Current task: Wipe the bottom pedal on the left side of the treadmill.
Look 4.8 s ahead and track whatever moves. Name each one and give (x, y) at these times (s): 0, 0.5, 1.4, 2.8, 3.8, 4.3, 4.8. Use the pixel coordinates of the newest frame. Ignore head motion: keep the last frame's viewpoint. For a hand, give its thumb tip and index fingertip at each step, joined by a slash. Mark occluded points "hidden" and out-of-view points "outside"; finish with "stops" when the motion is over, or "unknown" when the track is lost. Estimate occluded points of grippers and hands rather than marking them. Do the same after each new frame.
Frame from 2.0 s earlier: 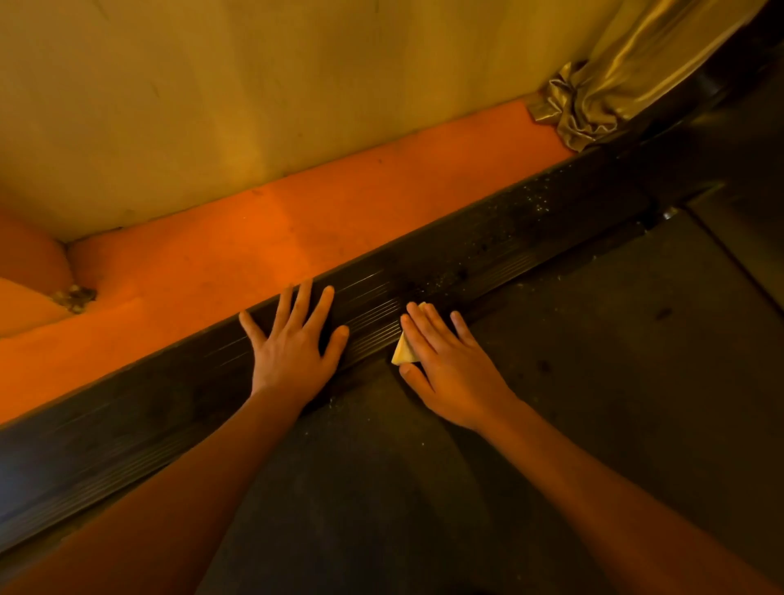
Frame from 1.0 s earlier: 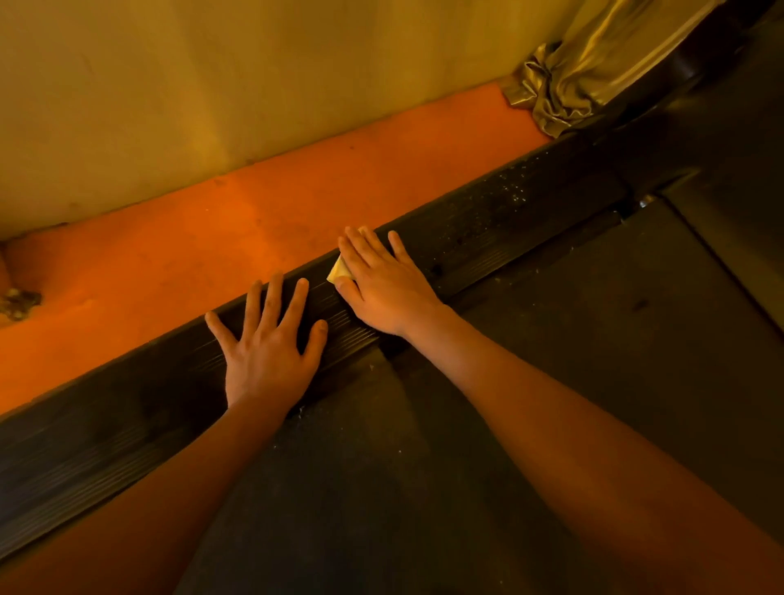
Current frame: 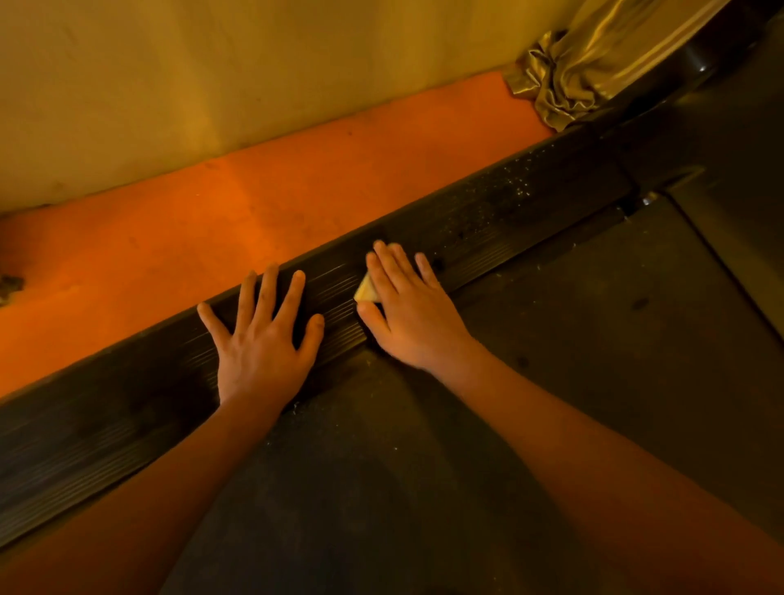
small folded white wipe: (372, 281) (383, 286) (383, 261) (412, 291) (415, 264) (405, 247) (411, 239)
right hand: (364, 304)/(376, 257) (375, 308)/(386, 258) (372, 277)/(380, 234) (401, 306)/(407, 262) (407, 276)/(414, 236) (398, 256)/(407, 220) (403, 249)/(412, 215)

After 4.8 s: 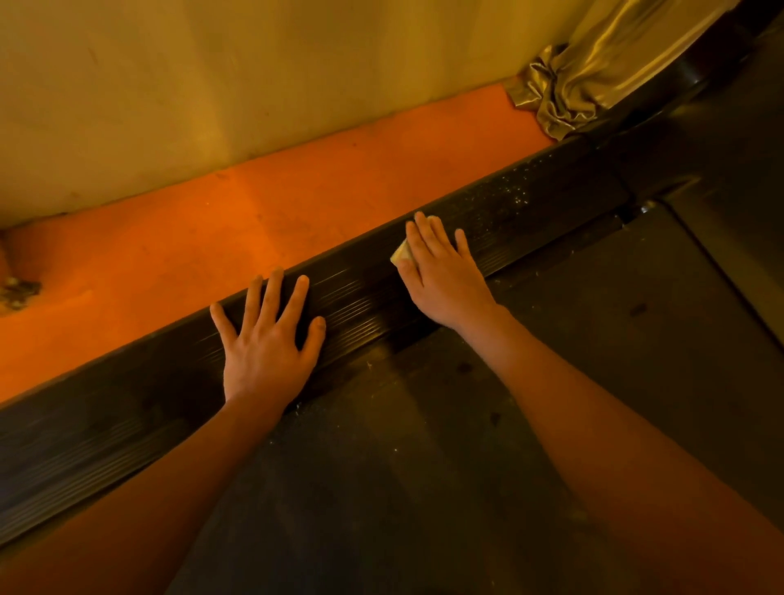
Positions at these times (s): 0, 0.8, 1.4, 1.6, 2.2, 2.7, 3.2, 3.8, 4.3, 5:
small folded white wipe: (410, 245) (418, 264) (432, 278) (419, 252) (430, 233) (440, 254) (449, 256) (452, 243) (460, 256) (474, 248)
left hand: (319, 317)/(298, 275) (318, 317)/(298, 275) (378, 300)/(375, 259) stops
right hand: (402, 256)/(412, 222) (419, 272)/(418, 237) (426, 302)/(429, 258) (412, 278)/(419, 236) (420, 259)/(431, 221) (433, 280)/(438, 239) (443, 281)/(446, 241) (446, 267)/(450, 230) (453, 274)/(455, 242) (470, 266)/(471, 234)

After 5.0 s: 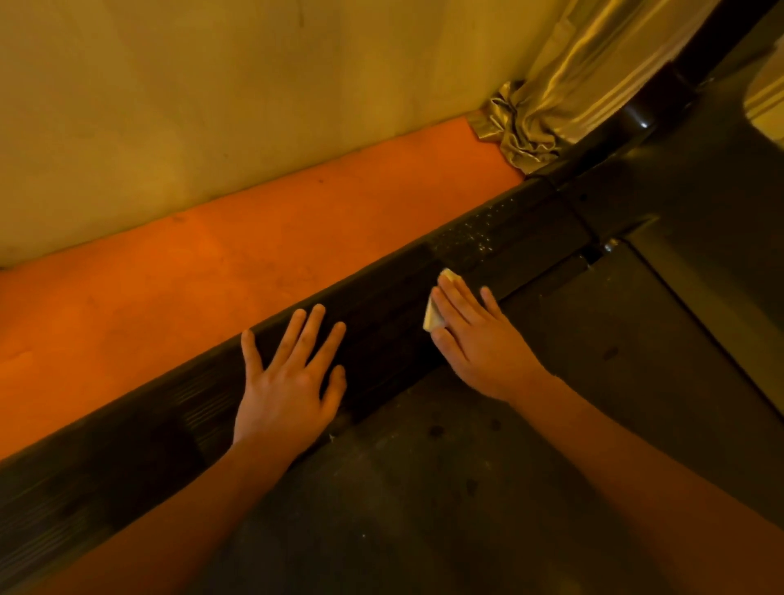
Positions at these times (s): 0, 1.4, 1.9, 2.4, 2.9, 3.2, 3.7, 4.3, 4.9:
small folded white wipe: (441, 303) (427, 286) (430, 275) (426, 255) (433, 250) (458, 292) (456, 287) (465, 283) (469, 278)
left hand: (340, 369)/(336, 325) (340, 368)/(336, 322) (340, 368)/(335, 322) (341, 368)/(336, 323) (339, 367)/(334, 322) (340, 368)/(336, 323) (373, 320)/(357, 279) (373, 324)/(355, 287) (372, 324)/(355, 286)
right hand: (437, 324)/(437, 286) (421, 302)/(423, 269) (425, 292)/(427, 257) (421, 270)/(426, 240) (427, 265)/(432, 236) (452, 311)/(454, 275) (455, 304)/(451, 269) (466, 301)/(458, 265) (469, 298)/(463, 263)

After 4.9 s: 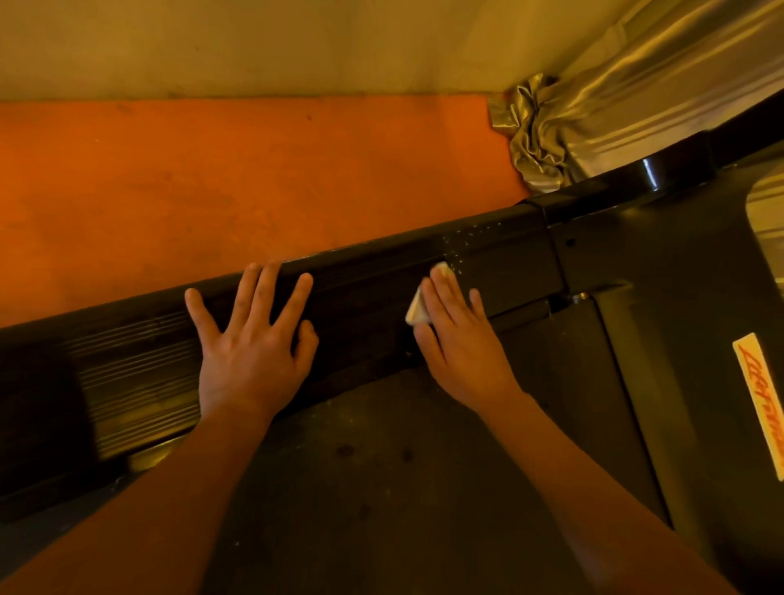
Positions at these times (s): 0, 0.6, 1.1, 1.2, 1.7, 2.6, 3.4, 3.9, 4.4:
small folded white wipe: (428, 298) (425, 277) (435, 304) (430, 286) (440, 305) (446, 249) (463, 307) (461, 298) (457, 278)
right hand: (420, 321)/(426, 278) (416, 300)/(424, 260) (428, 327)/(434, 283) (423, 307)/(431, 267) (431, 330)/(441, 286) (434, 268)/(449, 231) (455, 327)/(461, 286) (450, 319)/(460, 276) (446, 300)/(456, 256)

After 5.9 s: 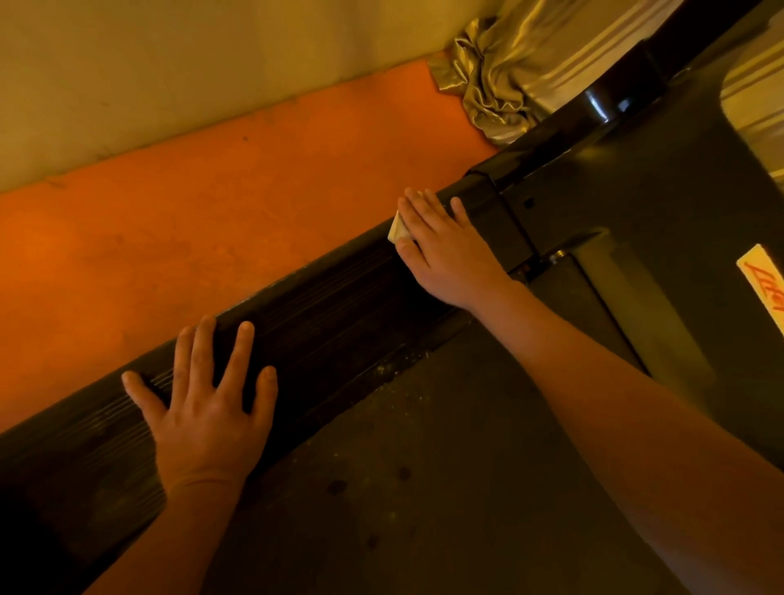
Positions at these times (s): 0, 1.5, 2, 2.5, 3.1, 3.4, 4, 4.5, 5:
small folded white wipe: (405, 221) (463, 252) (479, 249) (482, 244) (500, 247) (488, 236) (509, 267) (482, 254) (472, 270)
right hand: (400, 238)/(404, 198) (458, 275)/(453, 232) (474, 271)/(473, 232) (472, 270)/(475, 225) (492, 269)/(496, 229) (474, 257)/(484, 216) (498, 284)/(507, 245) (471, 275)/(481, 237) (465, 290)/(474, 249)

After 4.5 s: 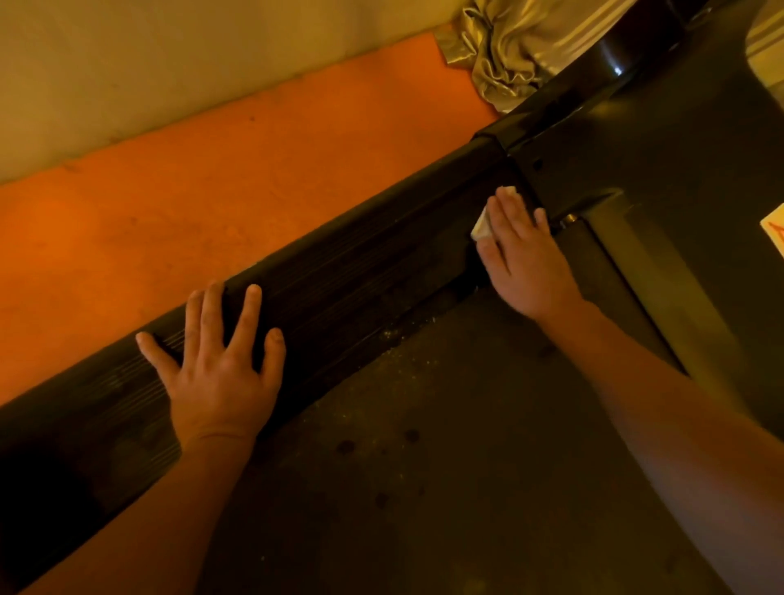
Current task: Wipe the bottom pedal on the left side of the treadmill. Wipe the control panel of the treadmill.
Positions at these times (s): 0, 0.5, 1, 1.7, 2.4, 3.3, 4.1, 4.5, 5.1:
small folded white wipe: (490, 217) (479, 234) (427, 283) outside hidden hidden hidden hidden hidden
left hand: (269, 332)/(246, 287) (268, 331)/(245, 287) (270, 330)/(246, 282) outside unknown
right hand: (479, 238)/(489, 201) (472, 253)/(481, 213) (434, 301)/(423, 275) (11, 385)/(18, 347) unknown

